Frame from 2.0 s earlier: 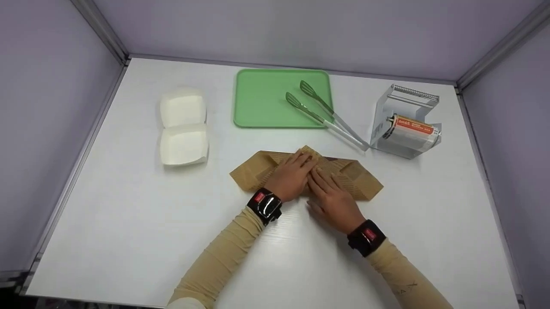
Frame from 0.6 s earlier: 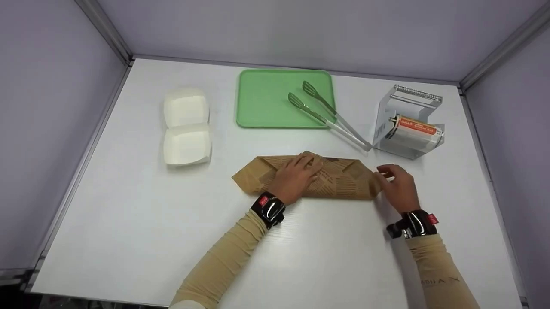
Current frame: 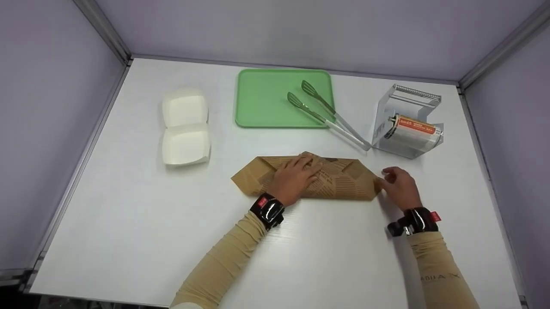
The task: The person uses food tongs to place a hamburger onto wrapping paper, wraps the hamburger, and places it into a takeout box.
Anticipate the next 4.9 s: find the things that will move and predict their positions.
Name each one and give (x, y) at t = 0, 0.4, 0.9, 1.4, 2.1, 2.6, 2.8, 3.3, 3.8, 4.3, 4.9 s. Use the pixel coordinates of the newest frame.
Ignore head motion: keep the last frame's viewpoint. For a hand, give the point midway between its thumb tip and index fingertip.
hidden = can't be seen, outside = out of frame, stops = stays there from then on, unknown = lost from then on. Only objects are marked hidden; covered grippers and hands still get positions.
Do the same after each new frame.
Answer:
right hand: (379, 174) (373, 178) (371, 182) (371, 181) (373, 181) (376, 175) (375, 172) (372, 164) (358, 157) (341, 156) (324, 160)

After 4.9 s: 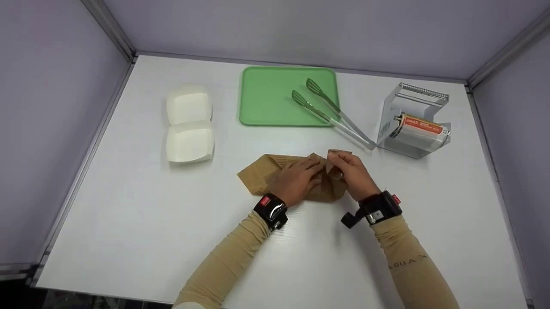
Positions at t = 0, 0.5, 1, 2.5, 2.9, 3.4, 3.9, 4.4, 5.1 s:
left hand: (323, 170) (317, 163) (318, 163) (314, 163) (317, 167) (321, 169) (317, 165) (308, 159) (307, 165)
right hand: (328, 159) (323, 165) (329, 168) (320, 169) stops

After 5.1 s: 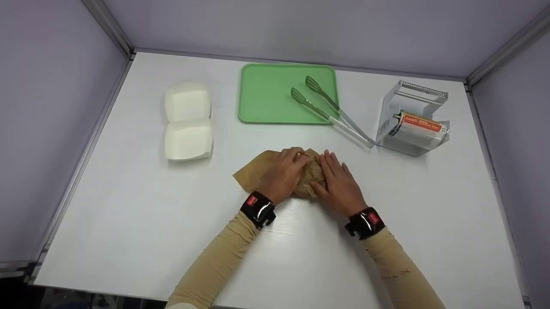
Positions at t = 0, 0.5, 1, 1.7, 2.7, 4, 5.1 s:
brown printed wrapping paper around a hamburger: (294, 173) (291, 174) (290, 174) (288, 173) (287, 174) (301, 172) (312, 170)
left hand: (306, 163) (299, 162) (285, 157) (256, 168) (249, 178) (286, 157) (324, 169)
right hand: (316, 168) (308, 173) (306, 175) (306, 175) (306, 176) (307, 176) (315, 173)

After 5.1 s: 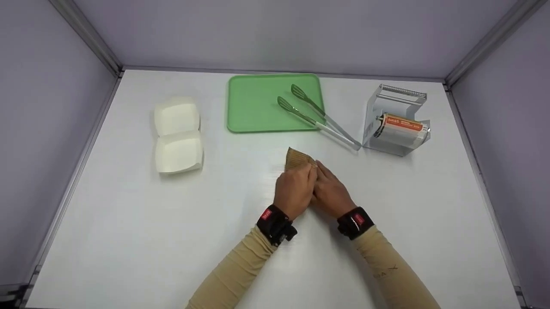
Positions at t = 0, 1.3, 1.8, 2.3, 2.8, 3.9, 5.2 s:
right hand: (305, 177) (308, 172) (304, 174) (307, 173) (309, 171) (315, 176) (316, 182)

